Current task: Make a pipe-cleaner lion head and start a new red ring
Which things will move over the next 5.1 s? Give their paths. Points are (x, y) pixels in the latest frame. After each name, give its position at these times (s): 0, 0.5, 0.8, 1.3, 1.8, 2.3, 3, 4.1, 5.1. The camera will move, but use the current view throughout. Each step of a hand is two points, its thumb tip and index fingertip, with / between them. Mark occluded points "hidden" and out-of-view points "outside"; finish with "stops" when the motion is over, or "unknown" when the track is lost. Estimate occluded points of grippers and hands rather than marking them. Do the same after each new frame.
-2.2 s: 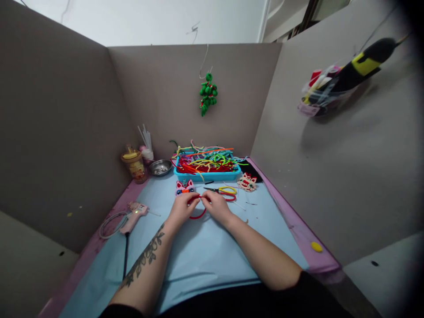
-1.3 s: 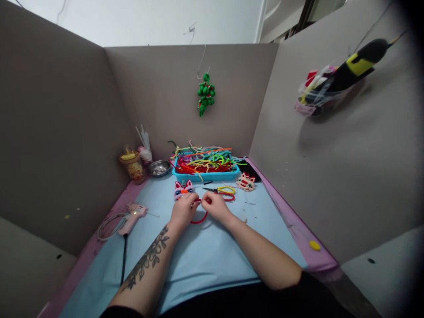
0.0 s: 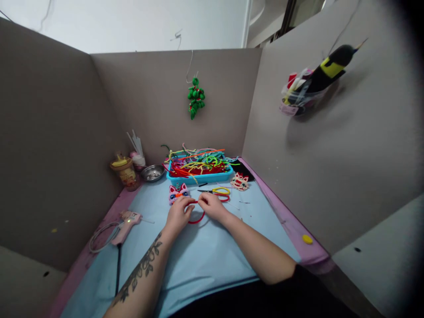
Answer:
red pipe-cleaner ring: (195, 212) (194, 214) (194, 212) (196, 215) (198, 211) (196, 214) (203, 220) (201, 217) (199, 212)
left hand: (192, 205)/(195, 202) (193, 207)/(192, 211) (192, 203)/(194, 203) (195, 205)/(196, 207) (196, 206)/(195, 201) (195, 205)/(196, 205) (202, 211)/(203, 215) (199, 208)/(201, 207) (195, 203)/(193, 201)

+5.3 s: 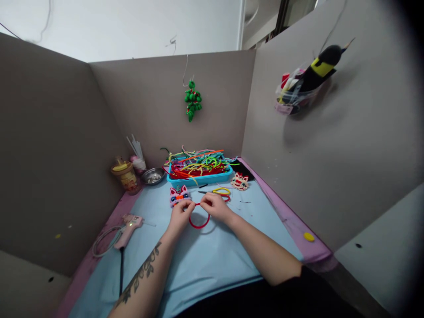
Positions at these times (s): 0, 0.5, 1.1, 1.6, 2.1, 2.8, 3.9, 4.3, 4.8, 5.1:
left hand: (195, 203)/(194, 208) (196, 206)/(196, 211) (195, 204)/(195, 205) (197, 207)/(198, 209) stops

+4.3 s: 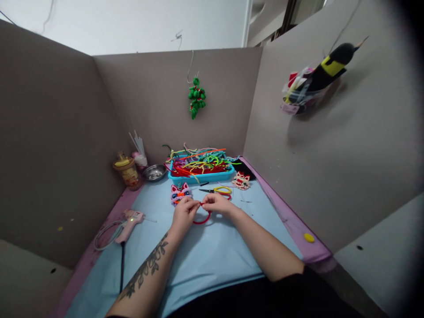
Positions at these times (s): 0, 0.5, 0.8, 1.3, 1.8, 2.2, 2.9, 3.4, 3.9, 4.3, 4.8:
right hand: (202, 207)/(204, 207) (203, 204)/(202, 205) (203, 206)/(200, 207) (202, 204)/(204, 200) (203, 204)/(203, 196) (202, 204)/(201, 199) (202, 208)/(203, 211) (200, 203)/(201, 207) (202, 203)/(203, 204) (201, 204)/(201, 203) (203, 205)/(201, 208)

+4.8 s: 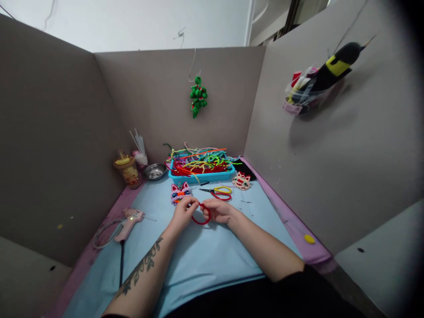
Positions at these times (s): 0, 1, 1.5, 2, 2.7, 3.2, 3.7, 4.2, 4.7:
right hand: (203, 205)/(202, 208) (200, 204)/(200, 206) (201, 204)/(201, 207) (201, 205)/(202, 207) (199, 202)/(201, 206) (199, 203)/(197, 200) (203, 201)/(198, 200) (201, 202)/(197, 202) (200, 205)/(196, 204)

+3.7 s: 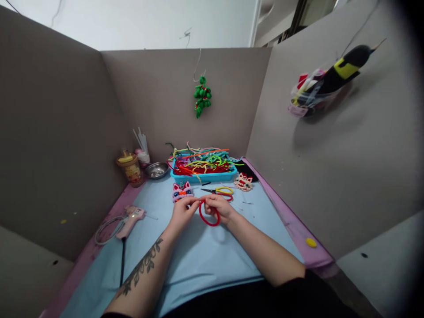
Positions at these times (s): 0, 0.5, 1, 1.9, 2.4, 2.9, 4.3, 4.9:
left hand: (200, 202)/(201, 201) (197, 202)/(200, 202) (195, 203)/(199, 203) (200, 205)/(202, 205) (198, 203)/(198, 201) (199, 203)/(201, 200) (198, 200)/(199, 200) (192, 197)/(188, 191)
right hand: (205, 201)/(200, 199) (203, 202)/(199, 202) (201, 204)/(198, 204) (202, 201)/(205, 203) (202, 199)/(204, 202) (202, 199)/(204, 202) (202, 198)/(205, 199) (210, 194)/(212, 194)

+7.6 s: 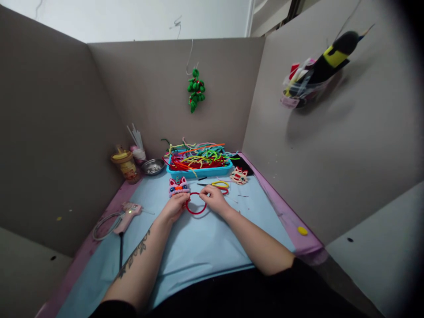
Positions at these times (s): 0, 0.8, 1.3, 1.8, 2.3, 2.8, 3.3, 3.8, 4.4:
red pipe-cleaner ring: (196, 203) (197, 198) (195, 197) (200, 191) (187, 190) (188, 189) (188, 189) (200, 181) (196, 188)
right hand: (201, 195)/(201, 198) (202, 193)/(204, 195) (200, 193)/(203, 193) (206, 185)/(209, 185) (198, 189)/(200, 192) (198, 188)/(201, 192) (199, 188)/(202, 193) (209, 184)/(212, 187) (205, 188)/(208, 191)

